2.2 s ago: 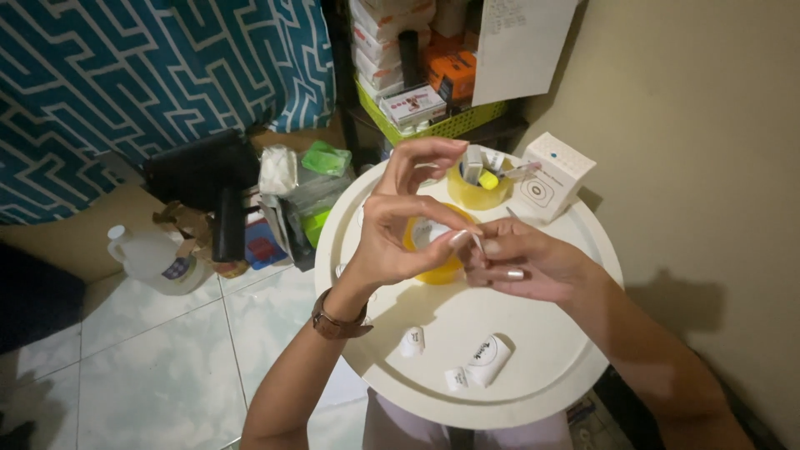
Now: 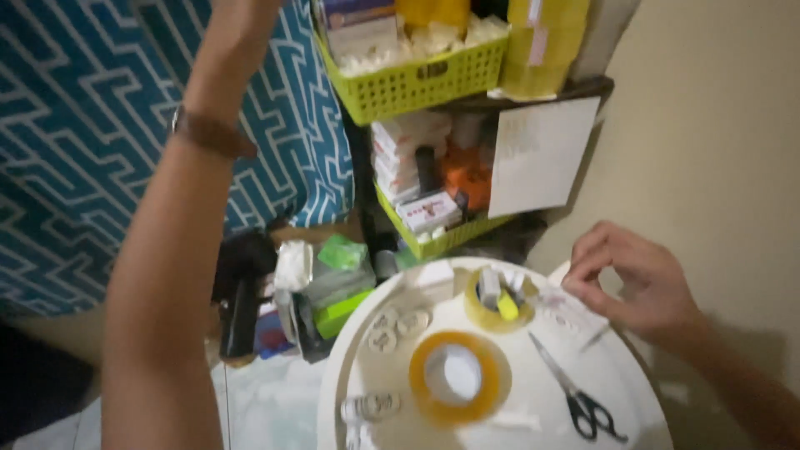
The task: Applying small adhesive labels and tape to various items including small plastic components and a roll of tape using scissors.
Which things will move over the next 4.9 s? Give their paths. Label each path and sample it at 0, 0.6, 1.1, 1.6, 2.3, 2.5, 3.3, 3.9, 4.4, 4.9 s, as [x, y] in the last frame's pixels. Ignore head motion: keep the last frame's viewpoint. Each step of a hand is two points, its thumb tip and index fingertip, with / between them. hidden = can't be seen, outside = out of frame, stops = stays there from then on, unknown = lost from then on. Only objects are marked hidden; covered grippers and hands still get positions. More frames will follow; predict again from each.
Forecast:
small adhesive label: [566, 281] outside outside outside hidden hidden hidden hidden hidden hidden
left hand: [335, 17]/outside outside outside outside outside outside outside outside outside [399, 431]/[455, 407]
right hand: [571, 289]/[568, 286] outside outside outside outside outside outside outside outside outside/[422, 418]

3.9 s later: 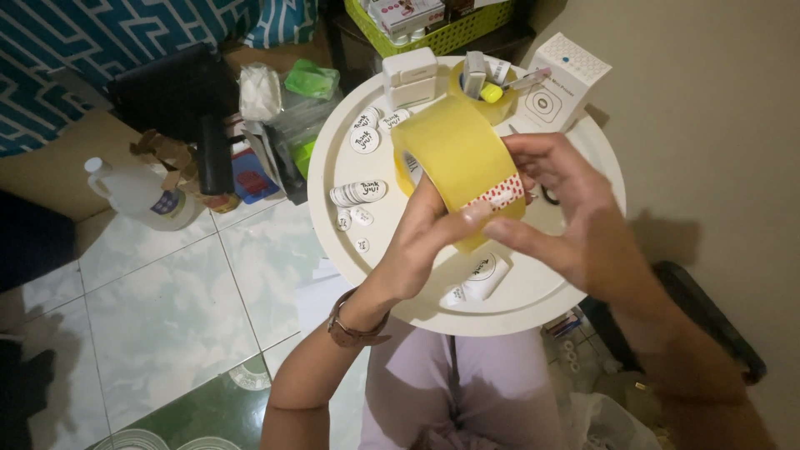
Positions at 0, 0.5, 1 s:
large yellowish packing tape roll: [459, 170] [432, 163] [419, 149]
left hand: [482, 206]/[501, 162] [437, 185]/[457, 143] [388, 94]/[442, 106]
right hand: [489, 223]/[498, 151] [463, 192]/[464, 148] [463, 156]/[411, 76]

